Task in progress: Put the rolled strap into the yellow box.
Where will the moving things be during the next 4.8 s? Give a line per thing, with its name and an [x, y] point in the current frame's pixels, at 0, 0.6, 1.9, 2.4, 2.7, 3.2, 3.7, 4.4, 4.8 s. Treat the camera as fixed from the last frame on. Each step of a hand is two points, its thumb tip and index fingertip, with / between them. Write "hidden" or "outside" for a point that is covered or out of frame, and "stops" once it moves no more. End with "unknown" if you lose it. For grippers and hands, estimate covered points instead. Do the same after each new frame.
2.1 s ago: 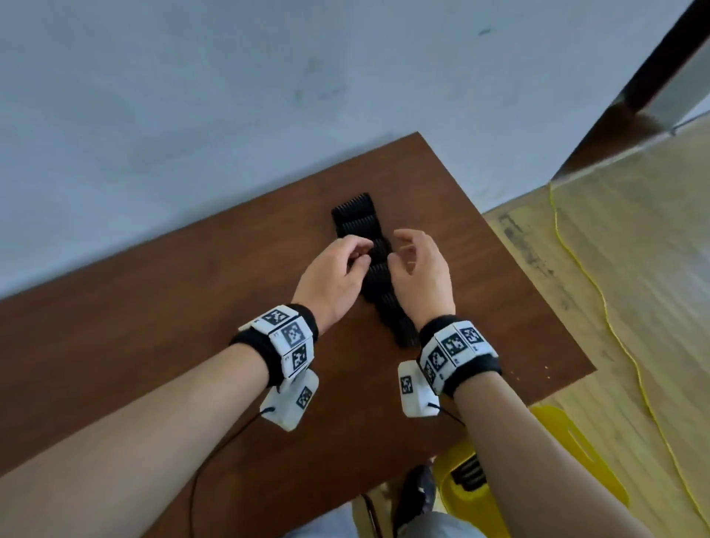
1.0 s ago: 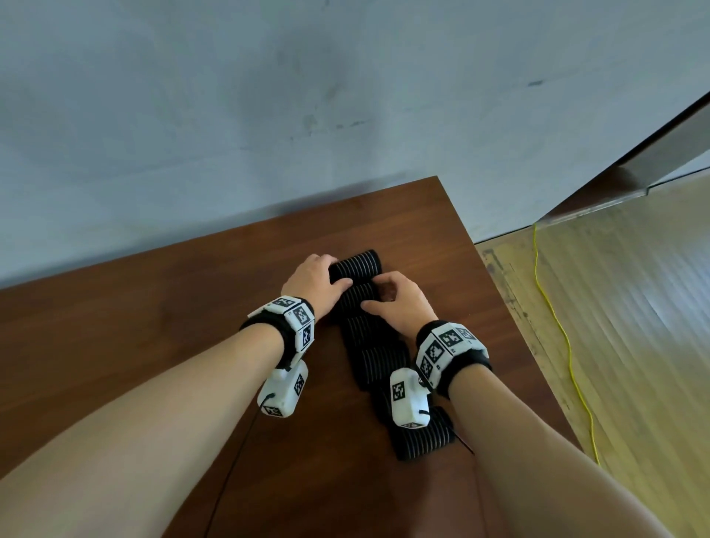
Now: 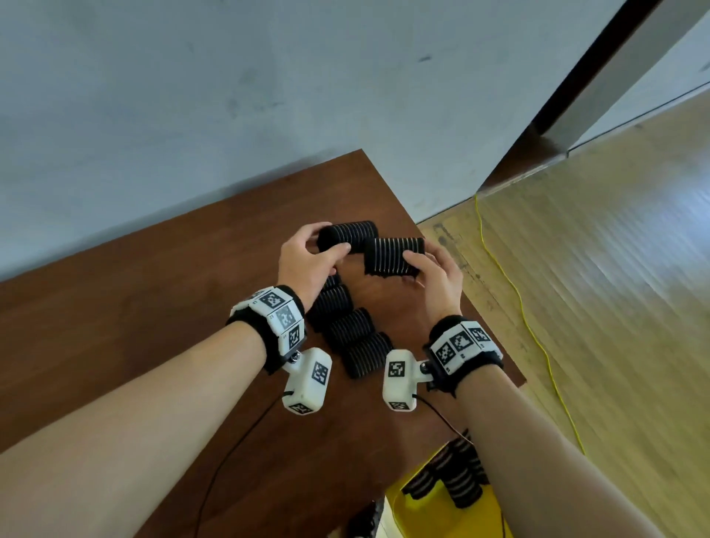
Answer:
rolled black strap with thin stripes: [347, 236] [545, 407] [445, 447] [448, 446] [449, 448] [473, 450] hidden hidden hidden
rolled black strap with thin stripes: [394, 256] [585, 465] [482, 481] [478, 480] [477, 479] [496, 483] hidden hidden hidden
rolled black strap with thin stripes: [330, 282] [330, 282] [330, 282] [330, 282] [330, 282] [330, 282] [330, 282] [330, 282] [312, 274]
left hand: [351, 249]/[339, 229] [550, 425]/[534, 394] [448, 448]/[437, 435] [461, 448]/[445, 423] [469, 444]/[443, 426] [492, 451]/[479, 433] [510, 353]/[515, 341] [270, 292]/[273, 279] [303, 278]/[293, 262]
right hand: [412, 259]/[417, 248] [590, 480]/[599, 475] [490, 491]/[490, 485] [483, 494]/[486, 489] [479, 496]/[486, 490] [491, 482]/[501, 490] [530, 371]/[530, 358] [330, 302]/[344, 278] [331, 299]/[336, 277]

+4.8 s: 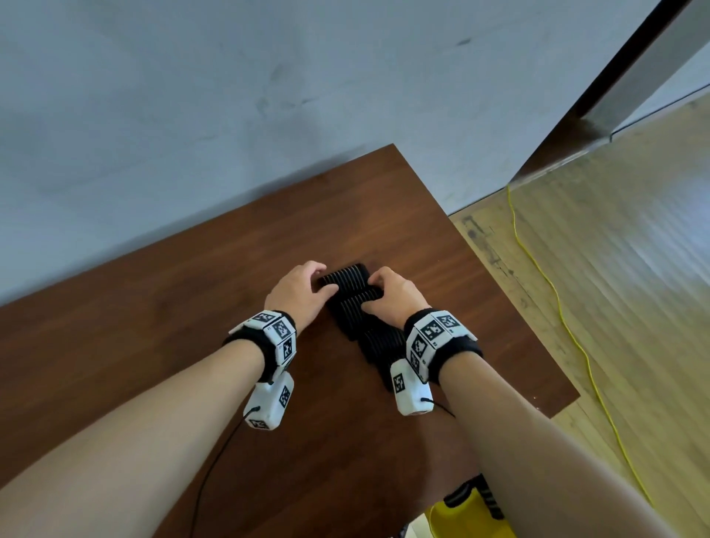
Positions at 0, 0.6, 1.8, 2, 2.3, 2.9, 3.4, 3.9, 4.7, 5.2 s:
rolled black strap with thin stripes: [345, 280] [308, 276] [575, 490] [526, 499] [481, 500] [462, 485] [465, 480] [463, 478] [462, 481] hidden
rolled black strap with thin stripes: [359, 306] [355, 290] [607, 510] [557, 529] [508, 529] [483, 518] [483, 514] [489, 514] [494, 515] hidden
left hand: [336, 284]/[325, 267] [311, 293]/[295, 273] [579, 499]/[586, 472] [525, 503]/[531, 480] [482, 502]/[480, 478] [464, 487]/[461, 466] [471, 495]/[469, 466] [476, 511]/[484, 491] [477, 512]/[481, 488] [564, 488]/[568, 469]
right hand: [366, 306]/[369, 282] [360, 298]/[359, 270] [591, 527]/[603, 508] outside/[550, 519] outside/[505, 521] [480, 527]/[485, 523] [483, 523]/[486, 519] [482, 509]/[487, 514] [490, 506]/[505, 506] [572, 465]/[568, 453]

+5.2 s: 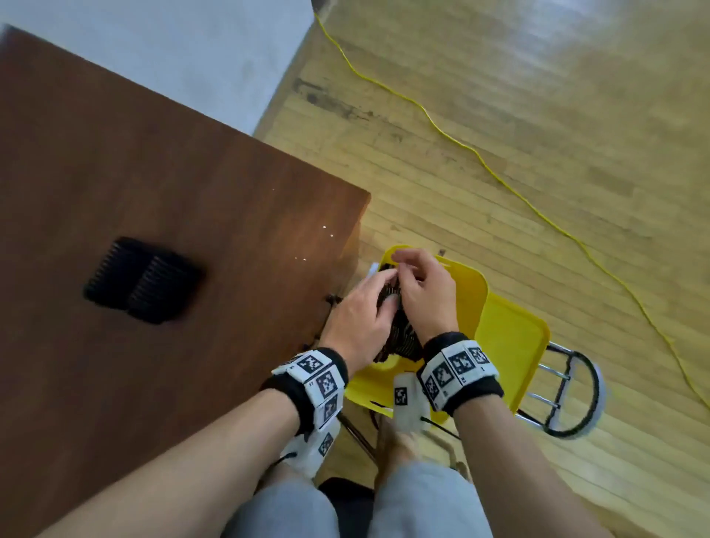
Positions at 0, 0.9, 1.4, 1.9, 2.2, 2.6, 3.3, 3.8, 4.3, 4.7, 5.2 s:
rolled black strap with thin stripes: [118, 273] [140, 263] [159, 246] [373, 270] [395, 324] [401, 374] [399, 376] [399, 364] stops
rolled black strap with thin stripes: [164, 287] [156, 284] [238, 264] [451, 292] [450, 322] [426, 338] [420, 342] stops
left hand: [389, 291]/[394, 270] [119, 285]/[105, 274] [149, 264]/[130, 252] [372, 298]/[354, 267] [399, 339]/[383, 320] [402, 379]/[388, 362] [408, 376]/[392, 363] [403, 362]/[392, 351] [401, 369]/[391, 359] [397, 340]/[399, 345] [396, 332]/[401, 334]
right hand: [399, 263]/[389, 255] [164, 292]/[149, 250] [253, 268]/[266, 243] [458, 305]/[473, 278] [448, 332]/[456, 308] [429, 345]/[437, 329] [427, 354]/[435, 340] [421, 354]/[433, 346] [405, 368]/[411, 365] [410, 361]/[430, 356] [411, 354]/[429, 350]

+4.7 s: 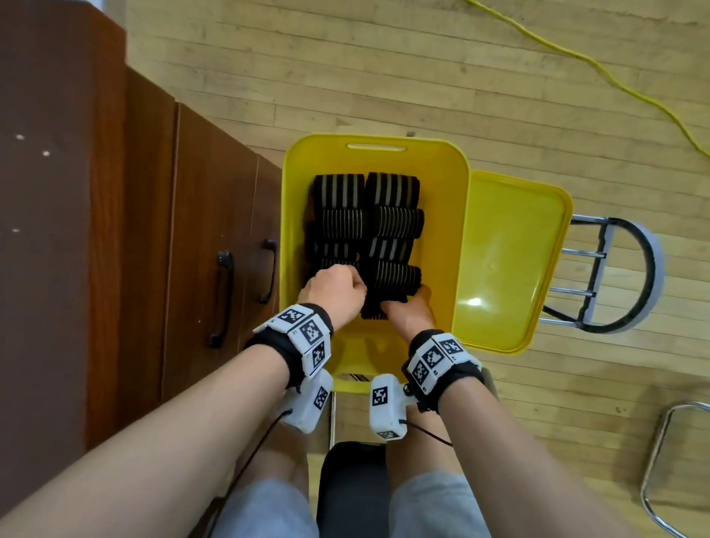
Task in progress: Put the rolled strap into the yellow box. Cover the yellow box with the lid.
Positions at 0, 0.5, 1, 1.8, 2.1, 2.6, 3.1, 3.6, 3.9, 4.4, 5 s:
yellow plastic lid: [509, 261] [509, 261] [509, 261] [507, 247] [536, 247] [450, 230] [367, 252] [369, 268] stops
left hand: [358, 283]/[364, 287] [353, 273]/[361, 273] [553, 190]/[527, 140] [582, 260]/[552, 210] [557, 224]/[535, 176] [351, 196]/[342, 146] [290, 209]/[278, 172] [287, 233]/[276, 206] [295, 220]/[281, 196] stops
right hand: [386, 302]/[414, 285] [384, 294]/[411, 279] [547, 210]/[545, 195] [553, 270]/[570, 254] [507, 289]/[520, 257] [526, 196]/[561, 172] [459, 228]/[454, 233] [453, 253]/[444, 249] [458, 249]/[446, 243] [427, 171]/[460, 124] [277, 173]/[293, 127]

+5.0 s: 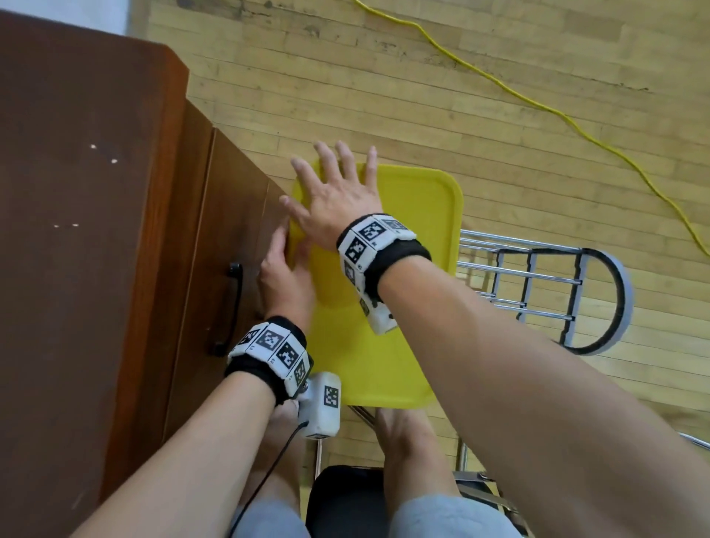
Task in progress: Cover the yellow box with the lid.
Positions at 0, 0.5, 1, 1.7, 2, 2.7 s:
yellow plastic lid: [368, 285] [367, 285] [368, 287] [373, 282] [372, 282] [349, 278]
left hand: [304, 232]/[287, 213] [352, 198]/[328, 143] [353, 213]/[327, 160] [349, 333]/[329, 282] [347, 335]/[334, 288] [301, 302]/[276, 255]
right hand: [290, 193]/[305, 155] [368, 194]/[394, 148] [388, 264]/[432, 220] [386, 306]/[428, 268] [376, 325]/[413, 282] [388, 291]/[438, 255]

